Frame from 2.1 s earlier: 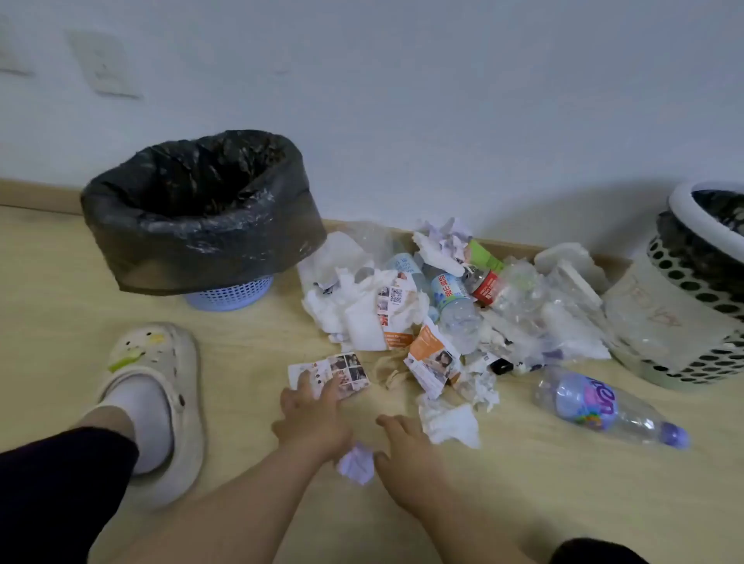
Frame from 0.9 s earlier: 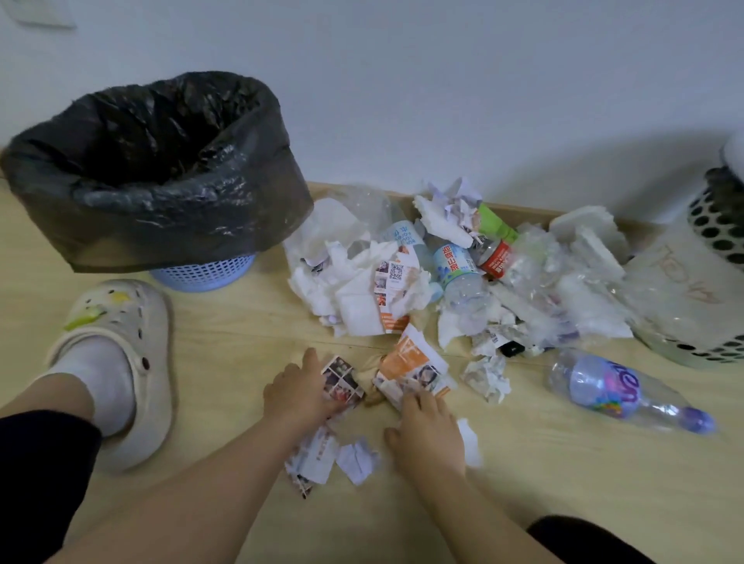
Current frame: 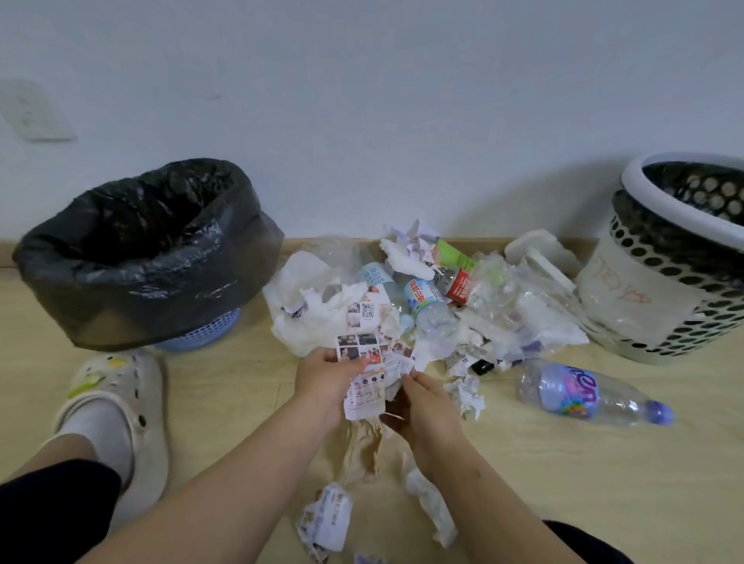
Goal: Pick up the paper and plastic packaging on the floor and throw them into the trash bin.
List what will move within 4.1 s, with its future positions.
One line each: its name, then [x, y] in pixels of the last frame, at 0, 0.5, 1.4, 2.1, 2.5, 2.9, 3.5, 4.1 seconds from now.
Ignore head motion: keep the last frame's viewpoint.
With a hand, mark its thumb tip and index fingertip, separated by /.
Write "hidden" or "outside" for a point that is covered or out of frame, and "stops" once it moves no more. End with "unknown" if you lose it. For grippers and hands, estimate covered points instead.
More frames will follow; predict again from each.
torn flyer with small photos: [363, 372] [303, 348] [278, 339] [205, 314] [136, 298] [201, 222] hidden hidden
orange and white flyer scrap: [396, 363] [323, 333] [301, 324] hidden hidden hidden hidden hidden
flyer with QR codes: [367, 314] [365, 323] [365, 315] [240, 255] [180, 232] [216, 170] hidden hidden
trash bin with black liner: [149, 254] [149, 254] [149, 254] [149, 254] [149, 254] [149, 254] [237, 272] [206, 265]
left hand: [369, 364]/[354, 360] [305, 348]/[304, 330] [282, 329]/[297, 326] [217, 288]/[230, 271] [157, 261]/[166, 236] [138, 258]/[128, 220] [147, 281]/[160, 264] [183, 304]/[205, 268]
right hand: [400, 378]/[380, 373] [382, 333]/[385, 318] [375, 327]/[366, 335] [277, 278]/[275, 262] [194, 279]/[187, 255] [242, 196]/[252, 167] [179, 256]/[194, 233] [243, 329]/[257, 299]

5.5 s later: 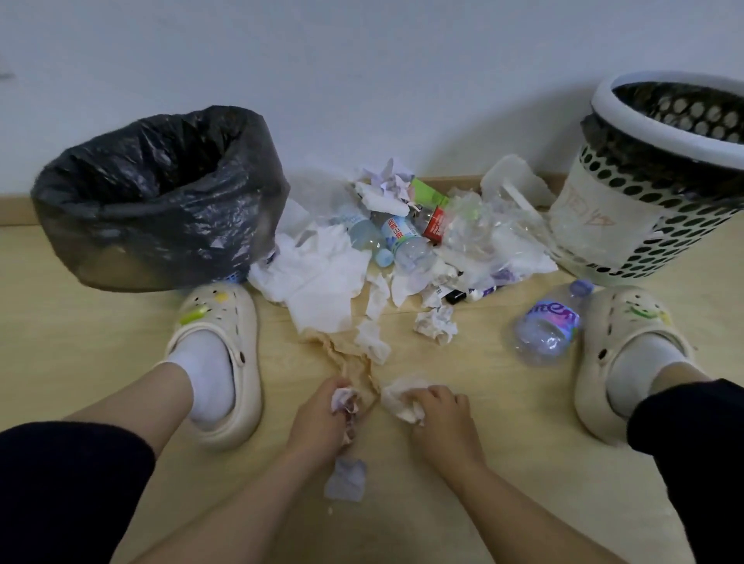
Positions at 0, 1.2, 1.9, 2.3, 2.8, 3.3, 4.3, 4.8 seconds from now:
lavender paper ball: [345, 480] [349, 454] hidden hidden hidden hidden hidden hidden
small white tissue: [403, 399] [420, 438] [439, 336] [406, 343] [448, 293] [494, 329] [335, 167] [197, 126]
crumpled white paper scrap: [436, 323] [436, 323] [436, 323] [402, 345] [434, 294] [492, 331] hidden hidden
left hand: [340, 403]/[351, 377] [340, 427]/[344, 427] [375, 326]/[379, 322] [391, 338]/[387, 332] [382, 298]/[398, 300] [434, 305]/[439, 299] [204, 123]/[226, 128] [68, 123]/[67, 107]
right hand: [416, 419]/[404, 391] [451, 429]/[434, 414] [466, 320]/[460, 326] [410, 346]/[397, 334] [450, 297]/[446, 290] [489, 334]/[488, 314] [320, 185]/[317, 184] [198, 79]/[199, 92]

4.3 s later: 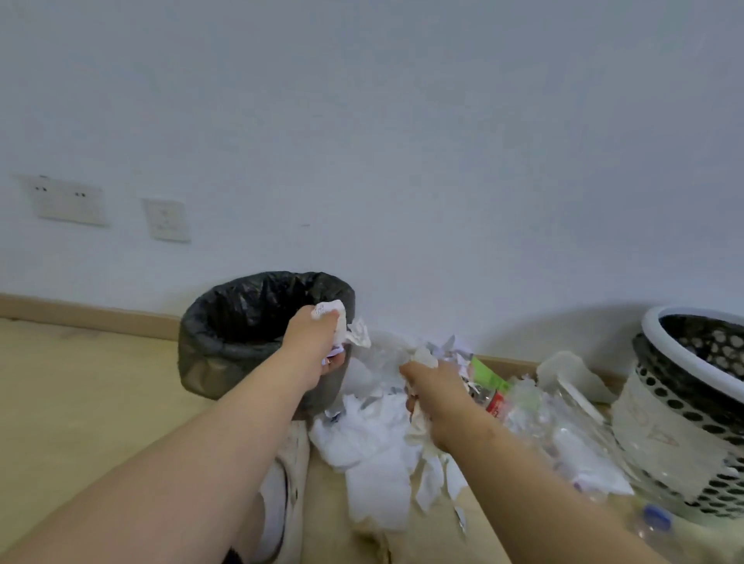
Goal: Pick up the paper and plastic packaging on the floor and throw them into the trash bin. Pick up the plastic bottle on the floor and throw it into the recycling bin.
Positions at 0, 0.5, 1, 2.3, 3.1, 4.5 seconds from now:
small white tissue: [421, 366] [311, 306] [275, 325] hidden hidden hidden
purple-label plastic bottle: [657, 533] [657, 533] [657, 533] [657, 533] outside outside
water bottle with blue cap and blue-red label: [460, 421] [460, 421] [460, 421] [460, 421] [461, 417] [451, 458]
left hand: [327, 319]/[342, 325] [224, 295]/[225, 282] [253, 315]/[249, 293] [572, 477]/[556, 455] [469, 461]/[480, 433] [443, 544]/[440, 501]
right hand: [405, 378]/[404, 378] [323, 277]/[319, 282] [276, 318]/[280, 313] [635, 507]/[622, 501] [550, 546]/[580, 525] [549, 544]/[551, 544]

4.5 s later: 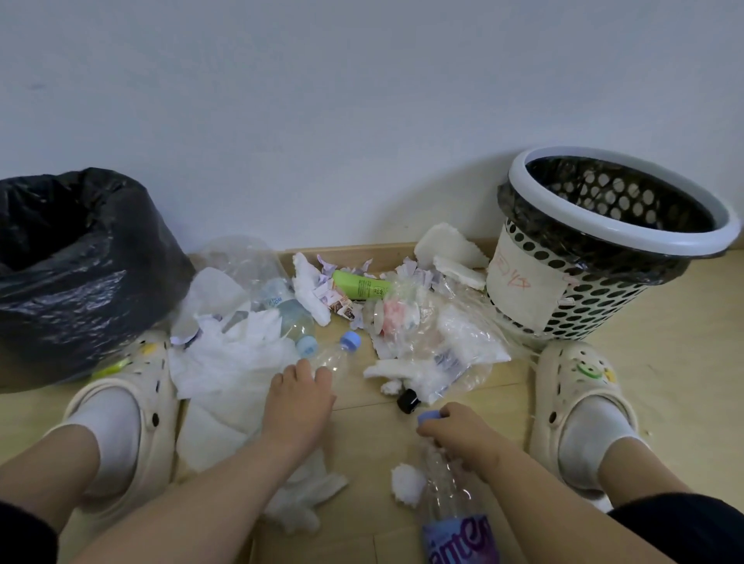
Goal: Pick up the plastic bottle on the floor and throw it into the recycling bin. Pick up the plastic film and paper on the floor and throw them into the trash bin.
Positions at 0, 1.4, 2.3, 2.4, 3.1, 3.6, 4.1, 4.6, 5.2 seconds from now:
purple-label plastic bottle: [453, 517] [440, 336] [727, 168] [682, 186] [664, 235] [618, 306] hidden hidden hidden
water bottle with blue cap and blue-red label: [329, 364] [341, 279] [663, 115] [654, 138] [593, 211] [540, 284] [524, 270] stops
bunch of clear plastic film: [436, 329] [436, 329] [436, 329] [436, 329] [436, 329] [436, 329] [436, 329] [436, 329] [376, 364]
white perforated recycling bin: [602, 242] [602, 242] [602, 242] [602, 242] [602, 242] [602, 242] [581, 295] [576, 284] [576, 284]
left hand: [319, 453]/[311, 414] [381, 210]/[336, 173] [666, 142]/[674, 62] [660, 152]/[675, 83] [606, 219]/[599, 158] [549, 277]/[531, 276] [510, 198]/[534, 188] [290, 326]/[296, 312] [341, 424]/[346, 342]
right hand: [421, 426]/[424, 424] [496, 266]/[511, 257] [740, 177]/outside [693, 175]/[710, 159] [648, 223]/[660, 195] [611, 284]/[588, 276] [581, 216]/[564, 193] [362, 407]/[366, 331] [390, 333]/[387, 294]

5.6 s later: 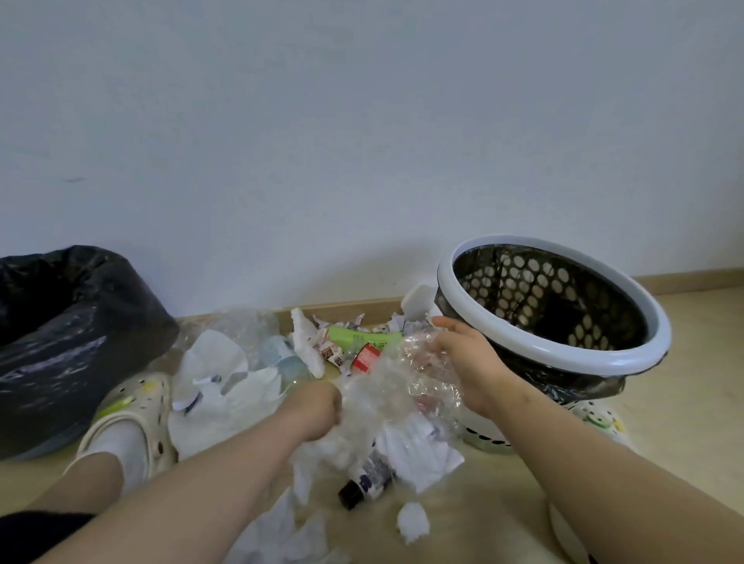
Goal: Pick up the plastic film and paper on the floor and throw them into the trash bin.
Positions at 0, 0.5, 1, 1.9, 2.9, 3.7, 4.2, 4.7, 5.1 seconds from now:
bunch of clear plastic film: [389, 395] [332, 313] [345, 355] [342, 353] [337, 398] [316, 351] [274, 332] [43, 261] outside
left hand: [320, 409]/[335, 414] [261, 267]/[272, 279] [350, 341]/[353, 343] [340, 361]/[356, 326] [279, 369]/[294, 357] [287, 341]/[295, 336] [285, 283]/[309, 294] [139, 249]/[136, 244] outside
right hand: [426, 349]/[418, 324] [429, 304]/[418, 283] [378, 334]/[379, 297] [383, 356]/[375, 346] [423, 404]/[417, 377] [393, 322]/[400, 282] [324, 311]/[313, 289] [106, 285]/[143, 244] outside

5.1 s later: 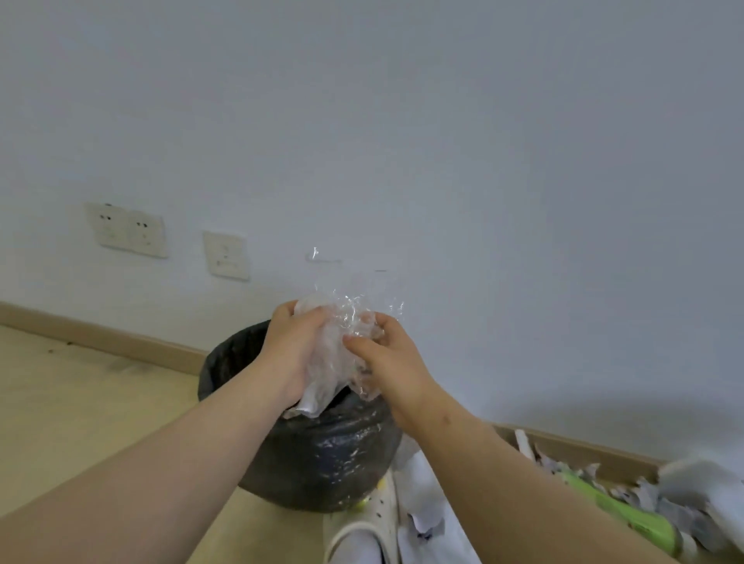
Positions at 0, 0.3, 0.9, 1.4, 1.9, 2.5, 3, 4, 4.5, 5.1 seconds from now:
bunch of clear plastic film: [335, 349] [306, 346] [284, 397] [285, 419] stops
left hand: [332, 311]/[324, 306] [300, 326]/[298, 316] [297, 354]/[286, 361] [301, 371]/[294, 334] [478, 491]/[487, 463] outside outside outside outside outside
right hand: [343, 336]/[353, 313] [323, 335]/[345, 321] [313, 406]/[322, 410] [346, 382]/[341, 381] [540, 527]/[523, 497] outside outside outside outside outside

